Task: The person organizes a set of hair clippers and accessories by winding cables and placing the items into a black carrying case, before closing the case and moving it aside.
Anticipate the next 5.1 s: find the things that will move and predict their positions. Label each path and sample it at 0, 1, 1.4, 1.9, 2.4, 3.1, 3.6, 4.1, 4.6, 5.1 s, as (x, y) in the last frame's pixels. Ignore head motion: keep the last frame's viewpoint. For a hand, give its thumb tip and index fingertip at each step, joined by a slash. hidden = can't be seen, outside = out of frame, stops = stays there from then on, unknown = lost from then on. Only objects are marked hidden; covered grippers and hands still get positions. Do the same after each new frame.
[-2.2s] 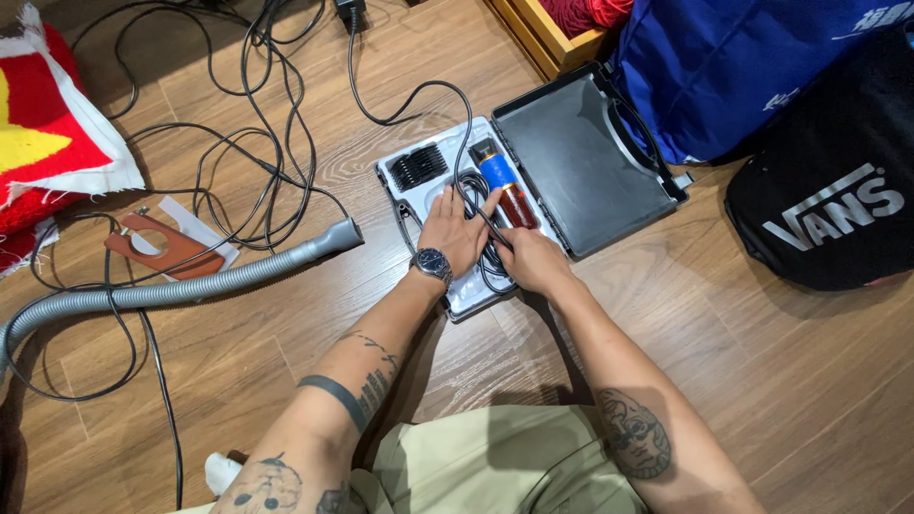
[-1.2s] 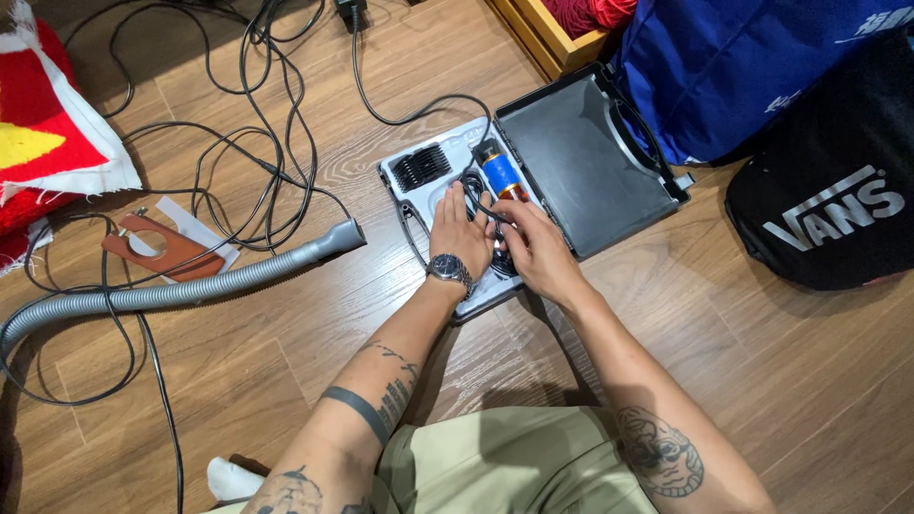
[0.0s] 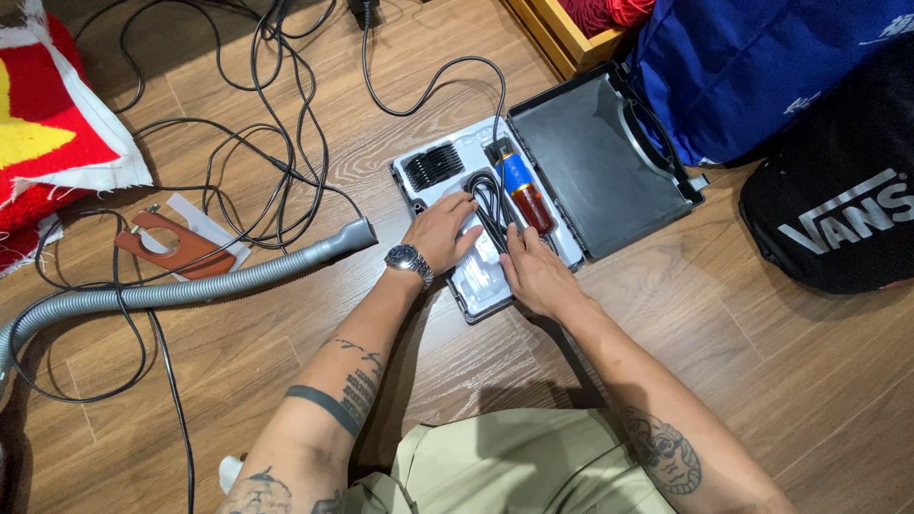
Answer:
black clipper power cord: (493, 211) (497, 214) (501, 219) (500, 218) (493, 204) (485, 204) (481, 203) (480, 195) (501, 222) (519, 236)
left hand: (478, 227)/(473, 205) (504, 234)/(497, 195) (503, 235)/(502, 186) (502, 236)/(506, 191) (489, 210)/(503, 190) (447, 109)/(446, 98) (449, 196)/(453, 169) (488, 236)/(494, 202) (468, 177)/(453, 156) (360, 73)/(350, 50)
right hand: (504, 256)/(510, 227) (507, 268)/(505, 237) (503, 272)/(523, 220) (504, 272)/(523, 217) (496, 236)/(511, 201) (497, 234)/(513, 196) (498, 229)/(507, 198) (496, 239)/(499, 223) (507, 205)/(506, 197) (399, 36)/(427, 33)

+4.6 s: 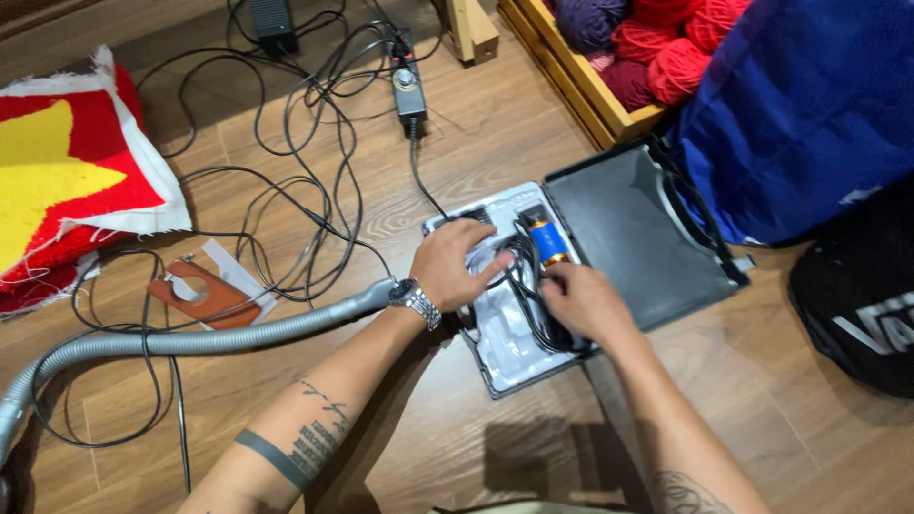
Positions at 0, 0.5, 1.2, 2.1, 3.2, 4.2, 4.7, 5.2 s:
black clipper power cord: (531, 288) (550, 305) (550, 305) (550, 305) (538, 291) (519, 274) (513, 276) (515, 268)
black power adapter with dial: (408, 93) (408, 93) (407, 64) (466, 52) (724, 250) (446, 388) (453, 368) (436, 386)
left hand: (508, 259)/(491, 232) (401, 132)/(393, 110) (420, 112)/(416, 99) (420, 96)/(399, 83) (561, 358)/(542, 335) (489, 370)/(473, 369) (469, 342)/(460, 339) (460, 352)/(452, 360)
right hand: (545, 287)/(544, 276) (443, 102)/(472, 98) (407, 87)/(434, 87) (490, 58)/(508, 66) (713, 187)/(691, 216) (483, 411)/(490, 323) (514, 377)/(519, 350) (529, 348)/(534, 340)

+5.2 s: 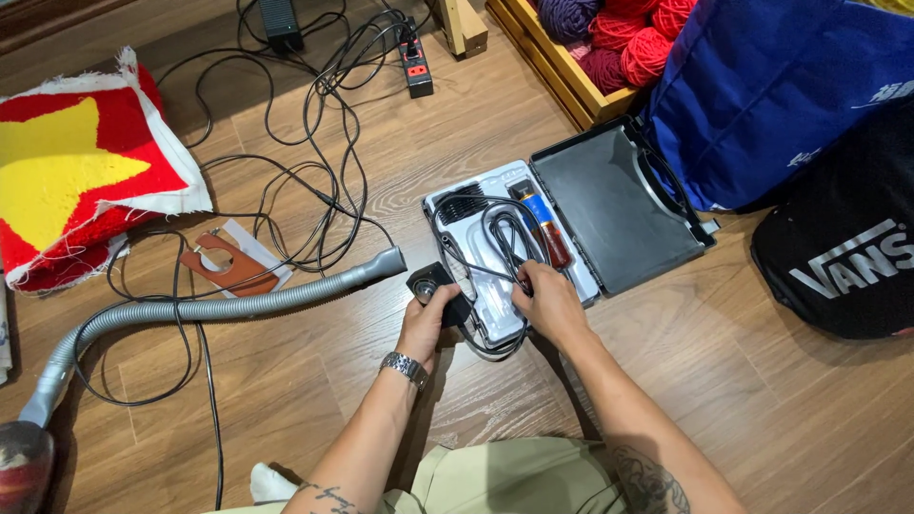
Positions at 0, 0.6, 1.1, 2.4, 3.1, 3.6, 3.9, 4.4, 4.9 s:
black power adapter with dial: (437, 293) (475, 304) (504, 280) (505, 310) (507, 308) (504, 306) (504, 304) (503, 302) (509, 309)
left hand: (457, 288)/(451, 298) (481, 310)/(461, 290) (490, 302)/(486, 247) (500, 310)/(476, 266) (490, 270)/(481, 279) (488, 273)/(474, 249) (484, 272)/(463, 226) (484, 272)/(468, 236) (482, 262)/(469, 235)
right hand: (516, 287)/(520, 282) (517, 286)/(520, 277) (517, 286)/(521, 276) (519, 274)/(526, 265) (524, 272)/(524, 259) (529, 275)/(524, 268) (518, 281)/(521, 273) (512, 284)/(515, 276) (507, 284)/(511, 277)

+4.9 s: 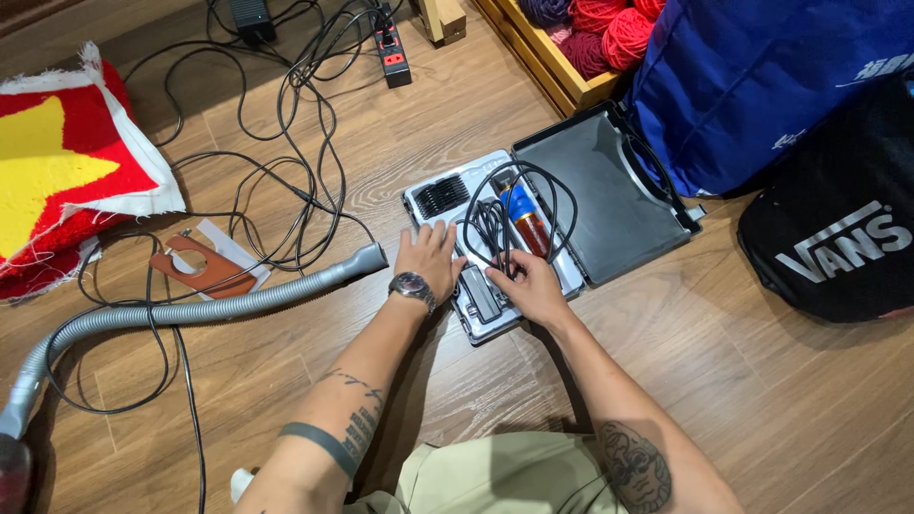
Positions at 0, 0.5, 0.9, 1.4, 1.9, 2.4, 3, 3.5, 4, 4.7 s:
left hand: (463, 254)/(451, 227) (483, 268)/(472, 261) (494, 288)/(474, 257) (492, 287)/(471, 261) (497, 289)/(458, 233) (521, 265)/(475, 251) (502, 275)/(484, 256) (461, 254)/(460, 241) (472, 255)/(486, 262) (493, 276)/(497, 275)
right hand: (489, 276)/(493, 268) (493, 275)/(494, 263) (494, 274)/(496, 261) (508, 256)/(525, 241) (545, 249)/(550, 225) (534, 258)/(541, 223) (504, 294)/(513, 244) (511, 292)/(522, 247) (512, 293)/(520, 244) (515, 290)/(525, 240)

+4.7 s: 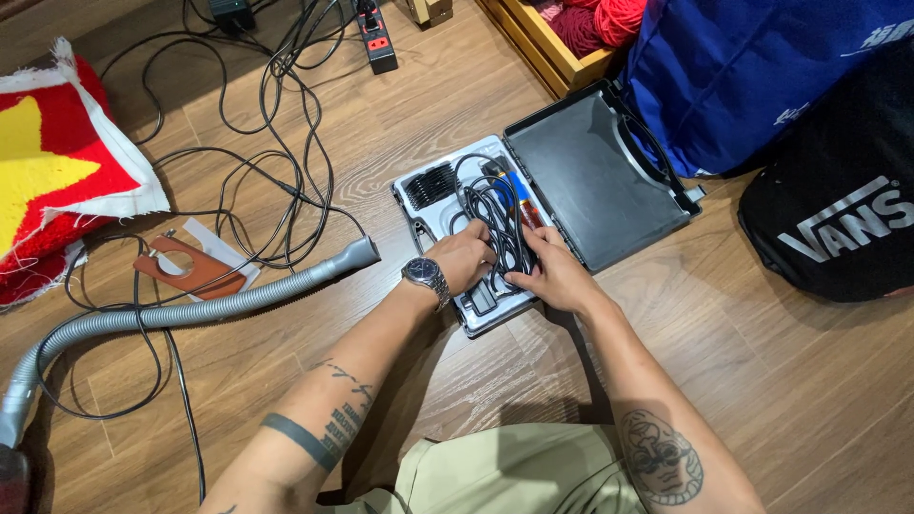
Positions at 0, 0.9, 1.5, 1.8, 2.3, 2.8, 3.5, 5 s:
left hand: (487, 267)/(491, 266) (443, 228)/(441, 213) (450, 213)/(454, 209) (446, 213)/(452, 210) (462, 218)/(451, 197) (466, 218)/(464, 216) (471, 229)/(473, 238) (529, 243)/(490, 172)
right hand: (509, 282)/(519, 229) (502, 278)/(519, 238) (509, 282)/(516, 251) (508, 283)/(515, 260) (522, 258)/(519, 238) (525, 265)/(519, 228) (483, 262)/(514, 231) (571, 240)/(569, 225)

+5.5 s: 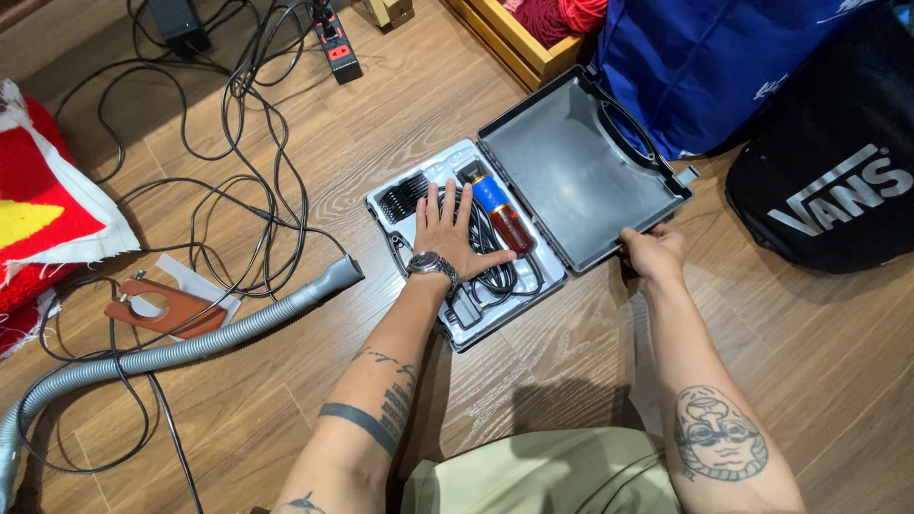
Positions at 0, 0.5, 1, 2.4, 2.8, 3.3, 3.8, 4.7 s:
black plastic carrying case: (526, 203) (504, 216) (469, 242) (474, 243) (478, 241) (531, 135) outside outside
left hand: (516, 254)/(467, 184) (471, 217)/(465, 188) (371, 208)/(377, 192) (406, 223)/(398, 236) (422, 267)/(428, 279) (493, 150)/(488, 146) (475, 85)/(466, 98) outside
right hand: (622, 229)/(658, 229) (553, 271)/(578, 236) (504, 336)/(480, 257) (443, 349)/(466, 282) (460, 361)/(470, 277) (539, 223)/(583, 182) (555, 16)/outside (557, 60)/(577, 69)

